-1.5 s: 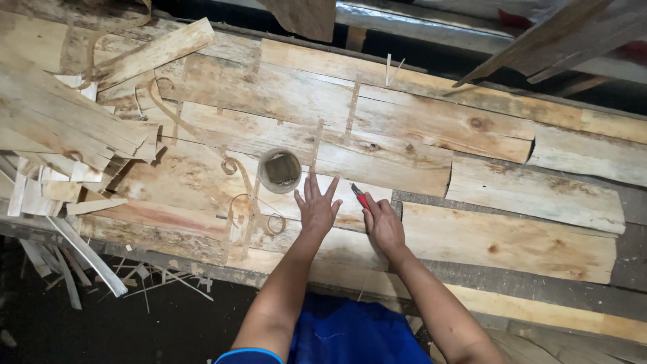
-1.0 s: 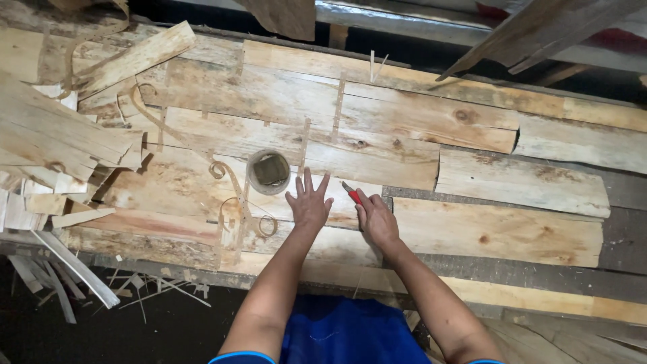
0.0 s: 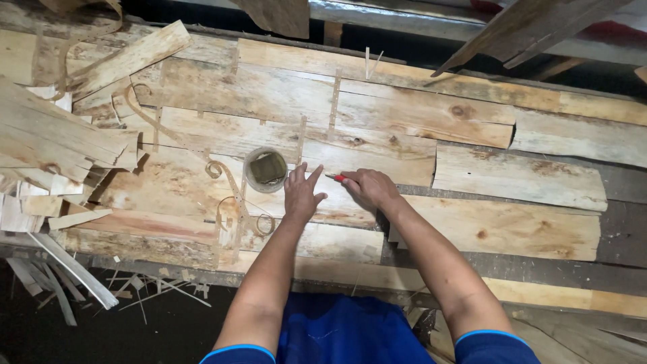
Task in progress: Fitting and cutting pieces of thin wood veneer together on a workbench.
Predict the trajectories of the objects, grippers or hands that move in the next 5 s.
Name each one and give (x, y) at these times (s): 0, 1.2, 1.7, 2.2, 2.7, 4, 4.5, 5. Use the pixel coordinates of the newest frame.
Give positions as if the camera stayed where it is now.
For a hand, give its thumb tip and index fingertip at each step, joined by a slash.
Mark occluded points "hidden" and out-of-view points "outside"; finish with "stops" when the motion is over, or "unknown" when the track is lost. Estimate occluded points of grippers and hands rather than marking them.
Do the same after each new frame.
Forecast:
red utility knife: (343, 179) (342, 176) (342, 175) (344, 172) (347, 173) (353, 174) (356, 176) (364, 176)
left hand: (326, 197)/(321, 165) (325, 196)/(320, 165) (330, 188)/(324, 162) (331, 187)/(323, 163) (330, 187)/(323, 162) (335, 172)/(318, 155) stops
right hand: (344, 181)/(341, 175) (346, 178)/(342, 174) (345, 176)/(343, 172) (348, 174)/(346, 169) (351, 175)/(349, 171) (356, 176)/(353, 174) (359, 177)/(356, 174) (367, 177)/(364, 175)

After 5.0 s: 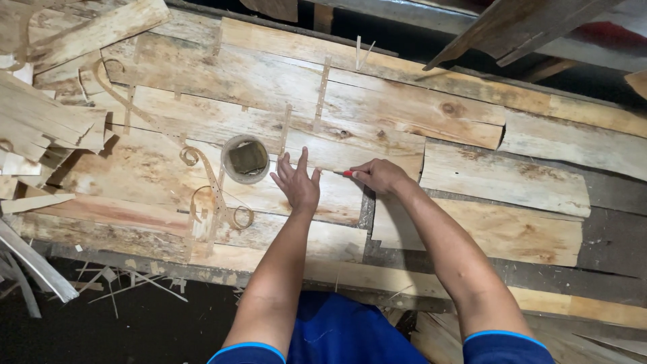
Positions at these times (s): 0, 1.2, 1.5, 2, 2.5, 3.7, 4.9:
red utility knife: (350, 174) (342, 173) (341, 173) (353, 174) (360, 176) (366, 180) (355, 179)
left hand: (320, 170)/(305, 149) (321, 170)/(304, 148) (321, 170)/(304, 148) (321, 170)/(305, 148) (324, 172)/(305, 148) (336, 174)/(301, 150) (336, 175)/(300, 151)
right hand: (353, 175)/(350, 172) (346, 175)/(342, 172) (345, 174)/(343, 170) (356, 175)/(355, 173) (363, 177)/(362, 174) (369, 181)/(367, 179) (361, 181)/(359, 174)

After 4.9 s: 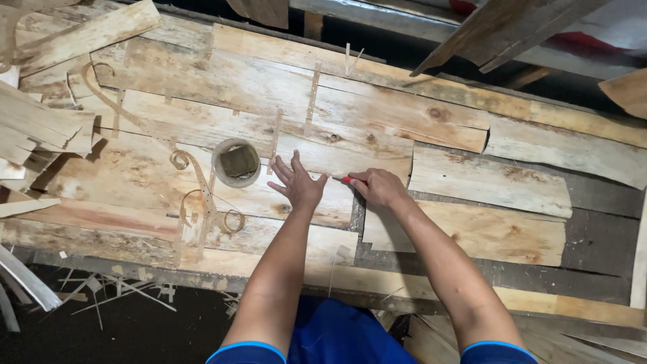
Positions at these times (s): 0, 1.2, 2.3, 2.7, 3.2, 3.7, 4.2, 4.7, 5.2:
red utility knife: (348, 180) (355, 180) (362, 182) (365, 183) (372, 184) (387, 187) (402, 188) (368, 169) (340, 149)
right hand: (353, 182)/(351, 175) (359, 181)/(355, 179) (366, 183)/(362, 182) (369, 183)/(364, 182) (376, 185)/(372, 183) (392, 189)/(388, 188) (406, 190)/(404, 186) (365, 177)/(371, 174) (342, 160)/(344, 140)

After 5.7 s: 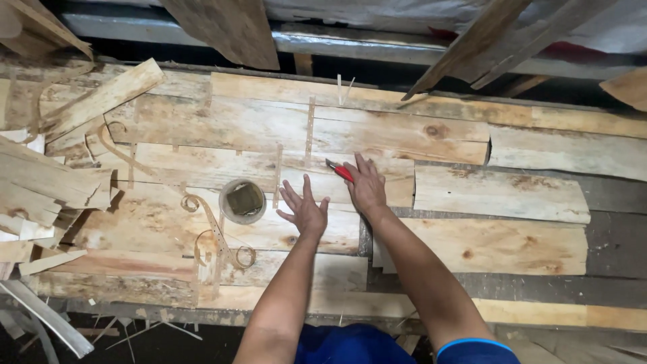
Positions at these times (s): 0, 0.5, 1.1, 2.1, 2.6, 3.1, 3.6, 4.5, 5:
red utility knife: (343, 172) (344, 175) (361, 180) (375, 184) (366, 203) (354, 206) (341, 212) (333, 212) (333, 211)
left hand: (328, 202)/(305, 176) (327, 197)/(304, 175) (326, 199)/(304, 175) (325, 199)/(336, 171) (324, 201)/(332, 178) (304, 200)/(316, 194) (314, 211)/(321, 199) (311, 212)/(318, 193) (310, 211)/(317, 195)
right hand: (346, 183)/(345, 163) (345, 188)/(345, 163) (357, 190)/(361, 168) (367, 193)/(371, 177) (363, 209)/(365, 196) (353, 213)/(351, 199) (346, 219)/(341, 207) (339, 218)/(335, 208) (339, 217)/(335, 208)

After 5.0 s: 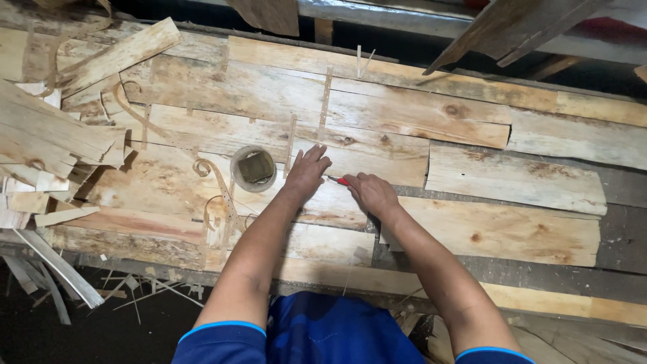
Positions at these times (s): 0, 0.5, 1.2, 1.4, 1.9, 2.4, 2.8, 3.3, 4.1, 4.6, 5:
red utility knife: (344, 182) (345, 181) (352, 183) (360, 184) (370, 186) (382, 189) (397, 196) (383, 190) (388, 191) (352, 185) (354, 185)
right hand: (350, 187)/(347, 179) (352, 188)/(350, 178) (362, 187)/(356, 178) (367, 185)/(364, 178) (378, 190)/(376, 184) (389, 194)/(390, 191) (400, 200)/(403, 194) (388, 196)/(389, 189) (392, 195)/(391, 189) (358, 193)/(357, 181) (359, 193)/(358, 181)

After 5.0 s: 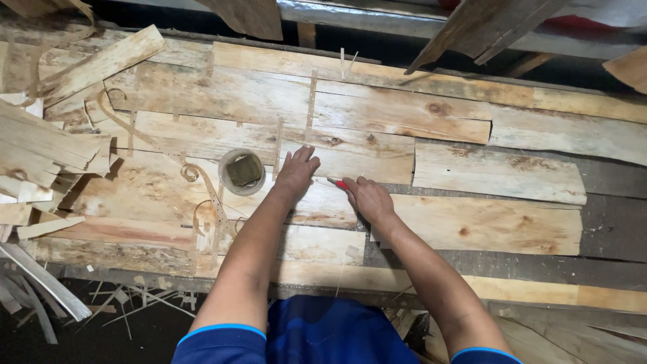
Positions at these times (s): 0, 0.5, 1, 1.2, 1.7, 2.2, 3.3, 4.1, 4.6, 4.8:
red utility knife: (343, 185) (344, 186) (368, 168) (365, 164) (378, 167) stops
curly strip of brown paper tape: (191, 172) (191, 172) (191, 172) (191, 172) (191, 172) (191, 172) (186, 164) (182, 176) (155, 181) (147, 179)
thin veneer sliver: hidden hidden (315, 197) (320, 189) (315, 196) (296, 218) (52, 205) stops
left hand: (309, 181)/(317, 166) (310, 182)/(317, 166) (308, 178)/(313, 168) (312, 191)/(312, 184) (312, 205)/(306, 207) (295, 211)/(295, 212) (220, 229)/(224, 221) (200, 223)/(205, 218) (153, 213)/(137, 180) (194, 218)/(198, 197)
right hand: (348, 191)/(346, 180) (348, 191)/(347, 185) (372, 180)/(374, 160) (359, 178)/(360, 167) (342, 188)/(338, 184) (301, 208)/(295, 207) (243, 209)/(240, 202) (208, 224)/(208, 216) (232, 211)/(232, 207) (208, 221)/(214, 221)

